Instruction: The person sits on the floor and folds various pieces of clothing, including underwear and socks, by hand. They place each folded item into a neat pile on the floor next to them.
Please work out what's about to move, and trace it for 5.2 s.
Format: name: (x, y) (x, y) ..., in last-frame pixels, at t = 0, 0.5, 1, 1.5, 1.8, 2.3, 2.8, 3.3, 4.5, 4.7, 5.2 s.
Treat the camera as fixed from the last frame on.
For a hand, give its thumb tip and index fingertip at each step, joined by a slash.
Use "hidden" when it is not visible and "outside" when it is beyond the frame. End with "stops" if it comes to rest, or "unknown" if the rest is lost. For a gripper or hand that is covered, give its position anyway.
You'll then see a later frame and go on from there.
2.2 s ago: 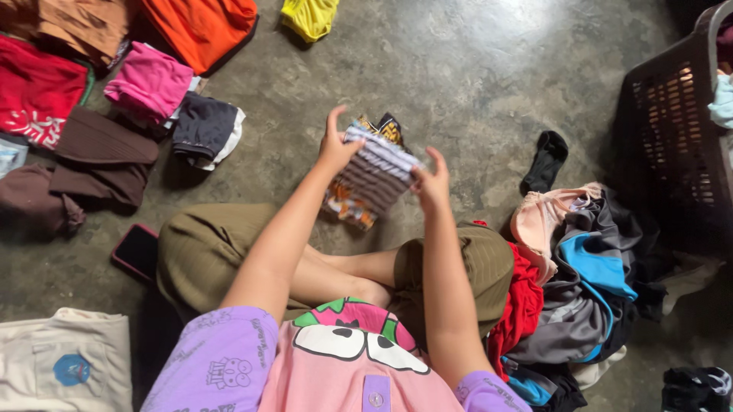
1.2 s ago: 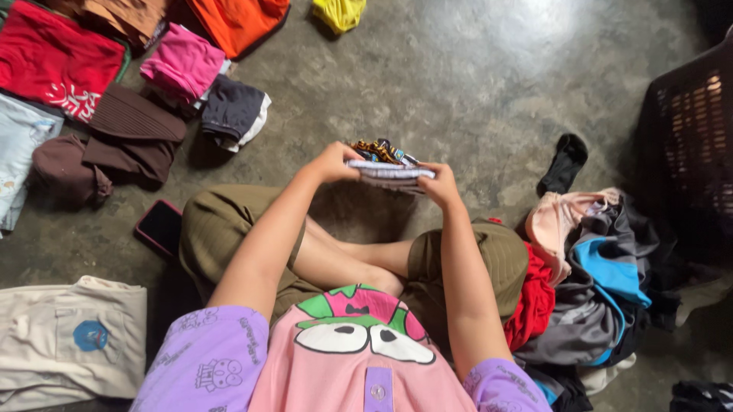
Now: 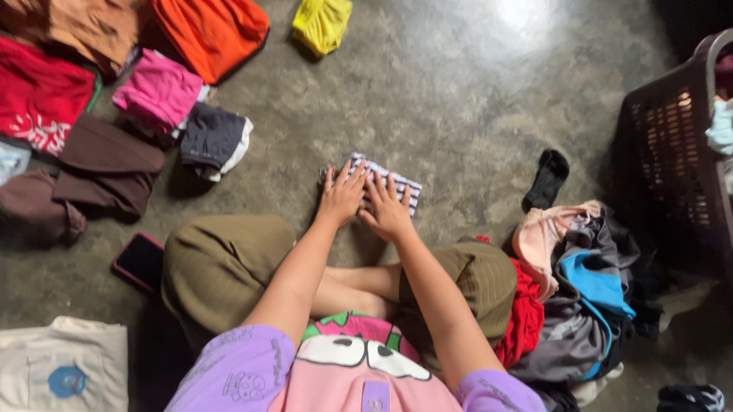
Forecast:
folded striped underwear bundle: (379, 185) (384, 132) (382, 7) (378, 14) stops
peach lace bra: (543, 238) (543, 238) (543, 238) (543, 238) (543, 238) (544, 210) (392, 156) (277, 187) (303, 218) (318, 202) (356, 228)
crumpled red garment: (525, 315) (525, 315) (525, 315) (525, 315) (525, 315) (525, 315) (477, 161) (319, 161) (509, 211) (532, 251) (532, 251)
black sock: (546, 180) (546, 180) (546, 180) (546, 180) (546, 180) (546, 180) (500, 126) (405, 61) stops
white and black sock: hidden hidden hidden hidden hidden hidden (496, 258) (507, 346) stops
left hand: (362, 193)/(366, 170) (362, 172)/(352, 140) (362, 172)/(357, 141) (383, 178)/(382, 151) (432, 203)/(447, 184) (403, 221)/(411, 205) (390, 219)/(382, 191) (275, 193)/(272, 188) (301, 231)/(296, 214) (317, 231)/(306, 224) (330, 202)/(329, 197)
right hand: (362, 210)/(371, 177) (368, 141)/(383, 115) (371, 7)/outside (407, 189)/(406, 167) (435, 214)/(439, 193) (511, 223)/(512, 211) (427, 198)/(428, 187) (368, 196)/(370, 158) (453, 181)/(467, 178) (413, 182)/(427, 155) (371, 234)/(365, 195)

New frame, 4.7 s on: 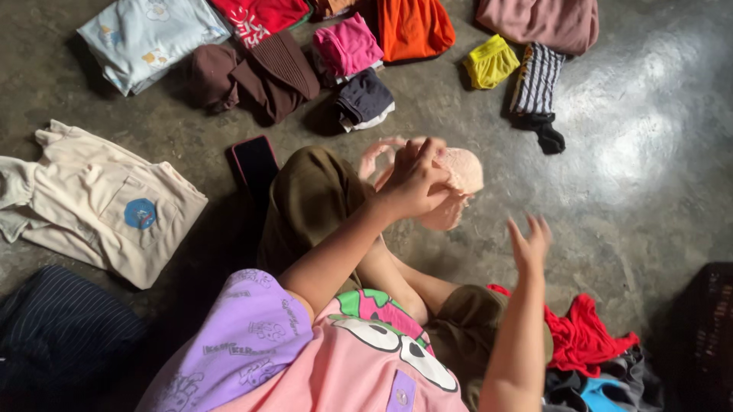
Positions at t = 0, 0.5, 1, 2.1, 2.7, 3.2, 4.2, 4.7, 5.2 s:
peach lace bra: (441, 183) (459, 221) (453, 243) (479, 232) (477, 227) (490, 217) (499, 202) (501, 205) (539, 218)
left hand: (446, 197)/(441, 187) (474, 180)/(472, 178) (472, 193)/(480, 205) (475, 189)/(486, 182) (464, 174)/(471, 171) (458, 200)/(470, 173) (453, 195)/(478, 174) (458, 200)/(479, 166) (487, 189)/(502, 193)
right hand: (507, 220)/(527, 207) (487, 223)/(486, 198) (485, 237)/(486, 216) (513, 263)/(523, 236) (491, 242)/(533, 227) (547, 265)/(552, 236) (550, 232)/(578, 223) (502, 229)/(554, 213) (522, 234)/(562, 227)

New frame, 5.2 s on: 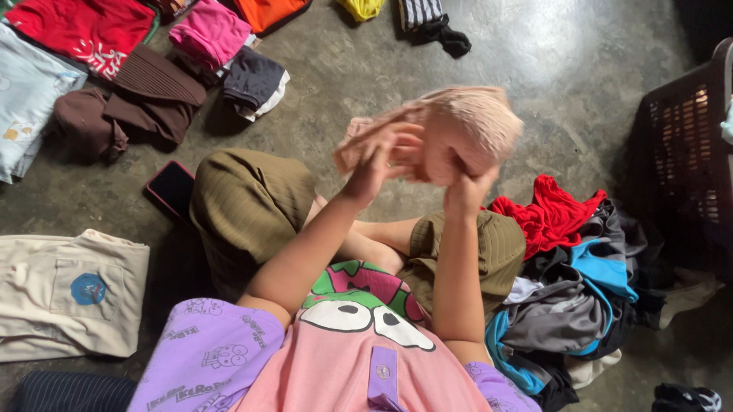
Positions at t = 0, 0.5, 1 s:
peach lace bra: (458, 135) (370, 208) (419, 180)
left hand: (389, 131)/(411, 127) (386, 134)/(408, 140) (384, 174)/(406, 159)
right hand: (449, 157)/(484, 133) (389, 252)/(379, 226) (441, 199)/(438, 169)

